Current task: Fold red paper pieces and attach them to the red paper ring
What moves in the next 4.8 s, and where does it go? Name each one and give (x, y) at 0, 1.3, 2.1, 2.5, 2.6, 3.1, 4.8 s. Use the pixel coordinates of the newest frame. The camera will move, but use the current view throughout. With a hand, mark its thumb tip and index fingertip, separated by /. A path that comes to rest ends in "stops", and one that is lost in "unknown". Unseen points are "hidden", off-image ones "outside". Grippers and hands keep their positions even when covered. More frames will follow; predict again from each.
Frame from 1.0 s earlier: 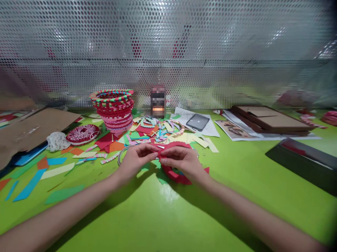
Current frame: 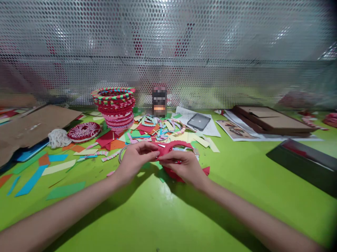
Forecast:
left hand: (161, 153)/(158, 150) (164, 156)/(162, 153) (160, 151)/(159, 149) (162, 154)/(161, 152) (162, 155)/(161, 152) (163, 153)/(166, 154) unknown
right hand: (161, 162)/(158, 160) (165, 154)/(167, 150) (165, 158)/(162, 151) (159, 158)/(163, 156) (159, 159)/(164, 157) (165, 157)/(164, 152) (178, 144)/(180, 148)

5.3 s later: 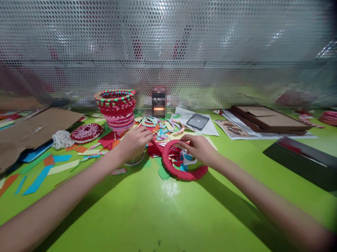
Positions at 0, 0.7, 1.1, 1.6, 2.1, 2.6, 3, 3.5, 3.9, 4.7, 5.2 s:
red paper sheet: (154, 147) (170, 137) (167, 141) (165, 141) (166, 142) (165, 143) (166, 144) (164, 148) stops
left hand: (147, 138)/(151, 142) (164, 137)/(162, 134) (171, 154)/(170, 133) (167, 145)/(169, 137) (167, 146)/(166, 137) (168, 147)/(164, 139) (165, 146)/(161, 140) (163, 141)/(165, 141) (164, 149)/(166, 141) (170, 152)/(175, 148) (167, 148)/(170, 145)
right hand: (179, 141)/(180, 147) (169, 140)/(169, 140) (170, 138)/(171, 145) (169, 139)/(168, 143) (169, 142)/(169, 144) (167, 142)/(169, 145) (166, 147)/(166, 147) (170, 154)/(162, 150) (168, 158)/(159, 155) (165, 153)/(167, 160) (164, 152)/(162, 154)

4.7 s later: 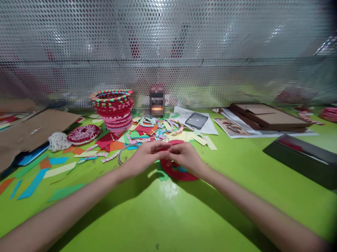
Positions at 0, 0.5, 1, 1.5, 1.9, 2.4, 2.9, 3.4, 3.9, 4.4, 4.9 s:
left hand: (168, 152)/(173, 148) (164, 149)/(168, 146) (164, 146)/(165, 139) (165, 147)/(165, 144) (163, 146)/(164, 143) (163, 144)/(164, 144) (155, 152)/(164, 151) (165, 150)/(168, 149) (162, 148)/(163, 150) (163, 146)/(161, 147) (164, 148)/(162, 146)
right hand: (163, 154)/(165, 161) (162, 153)/(160, 154) (160, 153)/(162, 155) (165, 149)/(165, 157) (163, 149)/(162, 152) (164, 150)/(164, 157) (165, 153)/(168, 162) (166, 152)/(168, 161) (164, 154)/(161, 157) (164, 150)/(163, 155) (167, 145)/(166, 151)

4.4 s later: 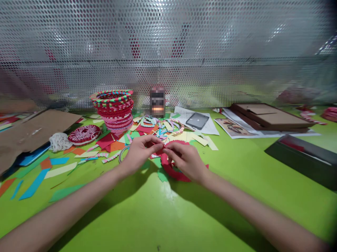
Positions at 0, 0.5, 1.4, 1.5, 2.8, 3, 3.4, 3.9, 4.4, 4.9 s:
right hand: (165, 151)/(163, 155) (168, 145)/(167, 152) (170, 141)/(170, 151) (170, 141)/(169, 151) (165, 149)/(166, 149) (165, 150)/(167, 148) (172, 149)/(166, 149) (169, 150)/(164, 154) (168, 148)/(168, 147) (168, 146)/(172, 146)

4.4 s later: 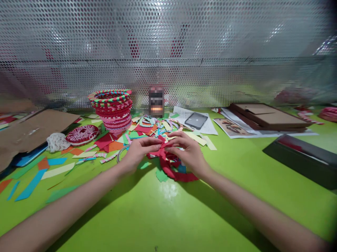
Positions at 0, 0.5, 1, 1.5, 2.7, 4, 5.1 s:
left hand: (163, 147)/(162, 142) (165, 148)/(162, 144) (160, 150)/(159, 150) (164, 155)/(166, 152) (161, 151)/(163, 153) (161, 151)/(161, 151) (164, 149)/(162, 145)
right hand: (167, 147)/(167, 147) (166, 146)/(170, 146) (168, 140)/(166, 144) (166, 146)/(168, 144) (166, 148)/(167, 147) (161, 154)/(163, 153) (162, 157)/(164, 158)

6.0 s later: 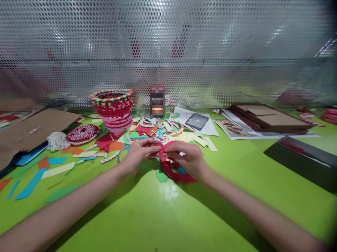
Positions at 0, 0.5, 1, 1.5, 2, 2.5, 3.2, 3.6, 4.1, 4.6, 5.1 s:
red paper sheet: (162, 148) (163, 148) (164, 148) (164, 150) (162, 148) (162, 148) (162, 150) (162, 155) (164, 154) (173, 148) (175, 149)
left hand: (162, 147)/(160, 143) (166, 152)/(164, 147) (167, 153)/(165, 148) (165, 148)/(163, 148) (163, 149)/(162, 145) (162, 149)/(162, 147) (160, 149)/(166, 151) (156, 152)/(161, 160) (159, 153)/(165, 156) (158, 154)/(157, 148) (157, 153)/(157, 155)
right hand: (166, 153)/(164, 155) (165, 148)/(169, 150) (166, 147)/(169, 144) (168, 150)/(166, 149) (163, 148)/(164, 151) (164, 152)/(164, 152) (165, 154)/(160, 156) (169, 161)/(159, 161) (169, 159)/(160, 157) (180, 151)/(173, 150) (182, 150)/(176, 150)

